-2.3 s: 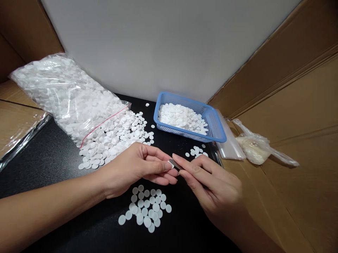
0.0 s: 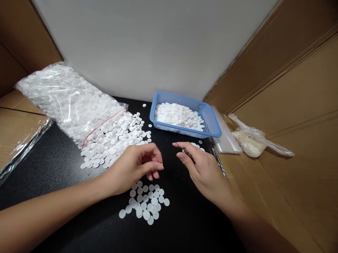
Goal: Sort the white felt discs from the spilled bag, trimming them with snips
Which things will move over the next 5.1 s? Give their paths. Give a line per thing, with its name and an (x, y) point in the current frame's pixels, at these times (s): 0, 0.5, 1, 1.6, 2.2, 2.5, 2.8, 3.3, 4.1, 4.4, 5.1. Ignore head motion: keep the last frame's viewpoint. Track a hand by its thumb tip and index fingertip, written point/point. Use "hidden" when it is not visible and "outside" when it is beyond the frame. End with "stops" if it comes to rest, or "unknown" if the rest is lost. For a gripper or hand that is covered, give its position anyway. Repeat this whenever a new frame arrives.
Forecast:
metal thread snips: (186, 153) (168, 160) (165, 161) (170, 157) (167, 162) (166, 162) (166, 162) (166, 162) (167, 164) (166, 164) (166, 167)
white felt disc: (150, 174) (160, 157) (160, 159) (162, 159) (162, 159) (162, 160) (162, 160) (162, 161) (160, 161) (161, 163) (161, 166)
left hand: (165, 165)/(160, 168) (167, 158)/(166, 156) (168, 159)/(164, 160) (168, 158)/(166, 159) (169, 160)/(166, 161) (172, 162)/(166, 162) (172, 161)/(168, 163) (172, 162)/(168, 164) (168, 161)/(168, 164) (172, 162)/(171, 168) (166, 168)/(171, 172)
right hand: (180, 150)/(172, 145) (177, 163)/(165, 146) (176, 166)/(164, 148) (179, 164)/(170, 145) (176, 166)/(166, 150) (176, 166)/(166, 149) (177, 166)/(166, 150) (178, 167)/(165, 150) (178, 167)/(166, 152) (177, 168)/(163, 153) (176, 168)/(164, 157)

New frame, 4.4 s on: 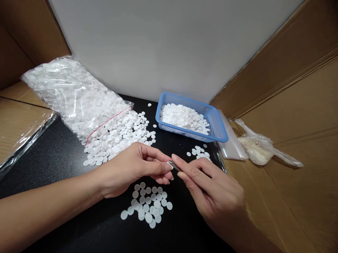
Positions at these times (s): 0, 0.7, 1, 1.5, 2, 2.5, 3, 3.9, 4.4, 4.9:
metal thread snips: (176, 167) (176, 170) (181, 159) (186, 150) (175, 155) (174, 155) stops
left hand: (183, 165)/(180, 171) (174, 170)/(180, 175) (175, 168)/(179, 170) (166, 165)/(178, 165) (132, 205)/(143, 196) (143, 204)/(151, 197) (136, 181)/(140, 185) (135, 185)/(139, 193) (131, 177)/(148, 172) (132, 170)/(139, 171)
right hand: (184, 171)/(172, 154) (184, 171)/(172, 159) (188, 166)/(178, 152) (186, 151)/(180, 140) (172, 153)/(172, 148) (152, 163)/(147, 167) (157, 175)/(154, 173) (156, 170)/(154, 175) (152, 161)/(151, 168) (151, 168)/(151, 178)

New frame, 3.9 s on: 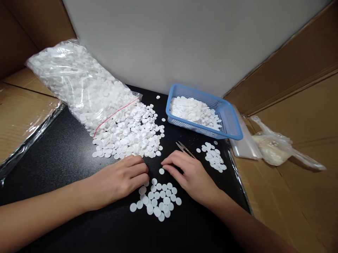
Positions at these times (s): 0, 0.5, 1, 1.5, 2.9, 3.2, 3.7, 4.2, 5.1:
left hand: (145, 178)/(148, 186) (140, 170)/(158, 166) (141, 162)/(148, 164) (155, 165)/(155, 163) (142, 152)/(147, 158) (139, 150)/(145, 152) (138, 150)/(145, 154) (140, 181)/(151, 187) (143, 168)/(140, 174)
right hand: (165, 164)/(163, 169) (161, 155)/(159, 161) (161, 162)/(161, 171) (168, 155)/(170, 163) (160, 194)/(158, 199) (159, 180)/(161, 186) (170, 154)/(161, 159) (160, 161)/(157, 165) (165, 162)/(163, 168)

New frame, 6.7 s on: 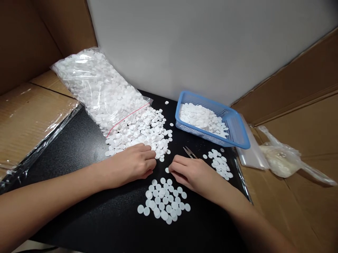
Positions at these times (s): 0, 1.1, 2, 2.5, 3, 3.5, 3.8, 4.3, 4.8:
metal thread snips: (191, 154) (191, 154) (191, 154) (191, 154) (194, 152) (205, 148) (206, 145) (189, 161) (188, 163)
white felt disc: hidden hidden hidden hidden hidden (173, 167) (177, 154) (178, 157) (179, 160)
left hand: (153, 168)/(148, 172) (150, 164)/(146, 168) (135, 163)/(135, 169) (147, 161)/(146, 165) (158, 165)/(158, 169) (172, 167)/(168, 169) (184, 157)/(181, 151) (187, 158)/(181, 157) (188, 163)/(184, 163)
right hand: (172, 169)/(172, 174) (174, 158)/(170, 161) (168, 161)/(159, 164) (170, 166)/(161, 169) (190, 155)/(192, 152) (203, 148)/(196, 129) (205, 152)/(201, 129) (194, 166)/(185, 146) (191, 168)/(184, 149)

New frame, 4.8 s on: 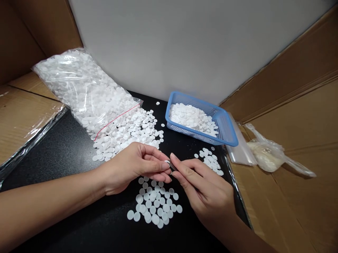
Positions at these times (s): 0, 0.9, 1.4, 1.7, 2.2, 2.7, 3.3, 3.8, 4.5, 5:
metal thread snips: (174, 167) (173, 167) (173, 167) (172, 167) (172, 169) (172, 170) (172, 171) (187, 151) (199, 150) (190, 148)
white felt disc: (167, 163) (167, 164) (167, 165) (167, 166) (167, 168) (166, 170) (166, 170) (167, 169) (174, 174) (169, 170)
left hand: (175, 166)/(172, 165) (176, 167)/(173, 168) (174, 168)/(174, 169) (175, 168)/(174, 169) (171, 172)/(174, 172) (171, 174)/(174, 175) (172, 173)/(175, 175) (173, 176)/(173, 171) (183, 179)/(177, 179) (169, 169)/(173, 171)
right hand: (180, 170)/(170, 151) (180, 171)/(168, 153) (179, 172)/(168, 153) (179, 172)/(169, 154) (180, 172)/(167, 158) (181, 174)/(168, 162) (181, 174)/(166, 162) (191, 158)/(181, 143) (184, 149)/(186, 159) (186, 148)/(182, 135)

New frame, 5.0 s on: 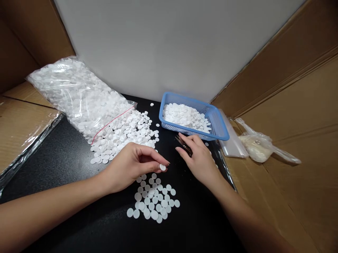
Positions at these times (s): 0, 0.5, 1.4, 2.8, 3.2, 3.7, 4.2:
metal thread snips: (184, 145) (175, 149) (178, 152) stops
white felt disc: (163, 167) (129, 193) hidden hidden hidden hidden hidden
left hand: (163, 166)/(167, 168) (125, 188)/(135, 193) (139, 185)/(146, 187) (137, 173)/(144, 177) (145, 175)/(147, 176) (148, 173)/(146, 179) (135, 166)/(145, 169)
right hand: (180, 146)/(176, 134) (173, 149)/(173, 141) (152, 172)/(153, 175) (156, 171)/(148, 176) (168, 160)/(165, 168) (163, 176)/(156, 166) (158, 176)/(148, 180)

